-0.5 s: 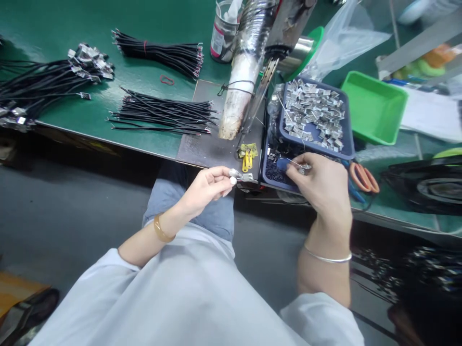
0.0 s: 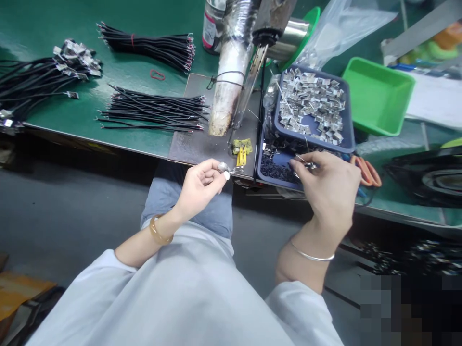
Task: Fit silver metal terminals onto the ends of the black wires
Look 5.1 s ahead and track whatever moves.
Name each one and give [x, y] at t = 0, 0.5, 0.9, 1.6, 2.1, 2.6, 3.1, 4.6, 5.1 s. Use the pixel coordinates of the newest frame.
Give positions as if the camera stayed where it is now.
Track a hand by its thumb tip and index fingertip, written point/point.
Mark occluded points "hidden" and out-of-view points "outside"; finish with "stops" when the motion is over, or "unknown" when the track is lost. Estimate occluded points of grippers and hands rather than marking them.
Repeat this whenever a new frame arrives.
black wire: [213, 177] [214, 178] [214, 182] [215, 182] [214, 182] [213, 182] [213, 184] [208, 160] [207, 154]
silver metal terminal: [239, 170] [242, 169] [240, 166] [237, 169] [237, 169] [238, 169] [238, 169] [233, 155] [233, 151]
left hand: [235, 175]/[224, 176] [239, 172]/[227, 176] [230, 176]/[228, 178] [227, 178]/[228, 182] [225, 178]/[226, 181] [224, 180]/[227, 181] [223, 181]/[227, 182] [225, 157]/[230, 161] [225, 153]/[228, 159]
right hand: [292, 159]/[292, 162] [288, 163]/[290, 165] [242, 172]/[238, 173] [245, 173]/[244, 180] [237, 171]/[236, 179] [239, 171]/[237, 179] [235, 172]/[233, 182] [234, 160]/[238, 164] [235, 156]/[235, 161]

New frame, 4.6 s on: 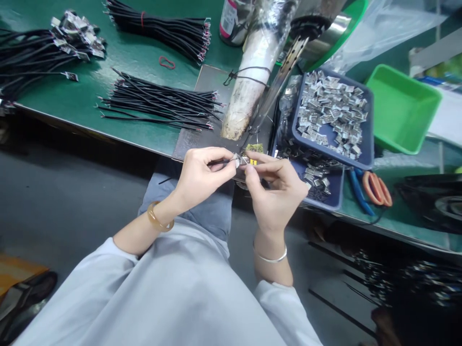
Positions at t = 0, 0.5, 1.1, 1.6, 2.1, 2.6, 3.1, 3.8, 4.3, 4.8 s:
black wire: [216, 162] [216, 156] [223, 195] [230, 209] [244, 185] [203, 187] [210, 180] [211, 178] [207, 176] [217, 183]
silver metal terminal: [244, 161] [245, 157] [247, 187] hidden hidden hidden hidden hidden hidden hidden
silver metal terminal: hidden hidden hidden hidden hidden hidden hidden hidden [346, 141] [247, 169]
left hand: [235, 162]/[239, 166] [236, 157]/[238, 164] [237, 188]/[237, 196] [220, 248]/[208, 265] [248, 199]/[251, 184] [224, 184]/[227, 183] [241, 184]/[224, 183] [239, 187]/[222, 181] [241, 176]/[224, 175] [258, 185]/[241, 185]
right hand: [245, 166]/[249, 171] [246, 162]/[246, 167] [276, 180]/[280, 183] [229, 198]/[241, 212] [238, 190]/[240, 200] [317, 174]/[325, 181] [319, 167]/[326, 179] unknown

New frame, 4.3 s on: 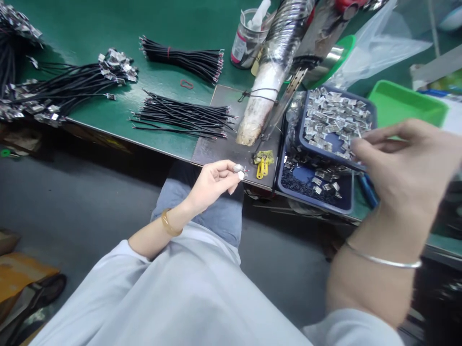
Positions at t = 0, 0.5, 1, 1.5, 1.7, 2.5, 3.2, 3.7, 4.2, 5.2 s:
black wire: [226, 176] [235, 181] [232, 182] [231, 183] [233, 184] [233, 190] [229, 178] [227, 173] [231, 164] [229, 162]
silver metal terminal: [354, 147] [261, 170] [259, 174] [258, 174] [258, 176] [254, 178] [268, 175] [258, 167] [261, 158] [261, 157]
left hand: [257, 174]/[240, 175] [273, 182]/[256, 184] [259, 181]/[253, 186] [257, 181]/[254, 186] [256, 182]/[256, 187] [247, 182]/[249, 190] [261, 182]/[248, 183] [258, 173]/[247, 177] [257, 160]/[251, 168] [259, 161]/[250, 167]
right hand: [341, 143]/[349, 144] [260, 175]/[261, 175] [261, 180]/[259, 179] [260, 179]/[260, 180] [261, 180]/[259, 182] [258, 183]/[254, 183] [275, 186]/[275, 179] [262, 178]/[264, 180] [258, 169]/[258, 178] [256, 169]/[255, 177]

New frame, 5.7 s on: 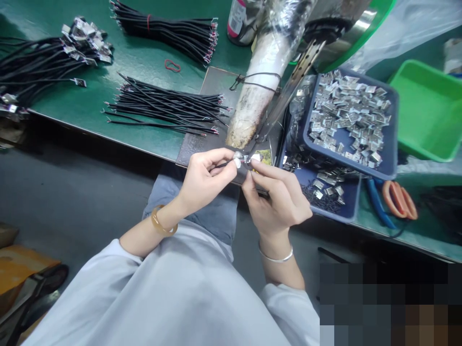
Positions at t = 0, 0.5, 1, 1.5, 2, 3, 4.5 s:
black wire: [218, 167] [218, 169] [220, 169] [218, 171] [219, 167] [219, 169] [216, 177]
silver metal terminal: [255, 159] [254, 160] [252, 160] [250, 163] [253, 160] [250, 164] [247, 176]
left hand: [248, 164]/[242, 171] [243, 165]/[240, 171] [242, 165]/[245, 171] [239, 168]/[245, 172] [241, 164]/[245, 168] [236, 168]/[245, 174] [238, 178]/[236, 183]
right hand: [248, 171]/[246, 180] [249, 172]/[246, 184] [251, 171]/[250, 175] [250, 173]/[251, 179] [251, 172]/[251, 180] [249, 171]/[250, 178] [265, 184]/[270, 182]

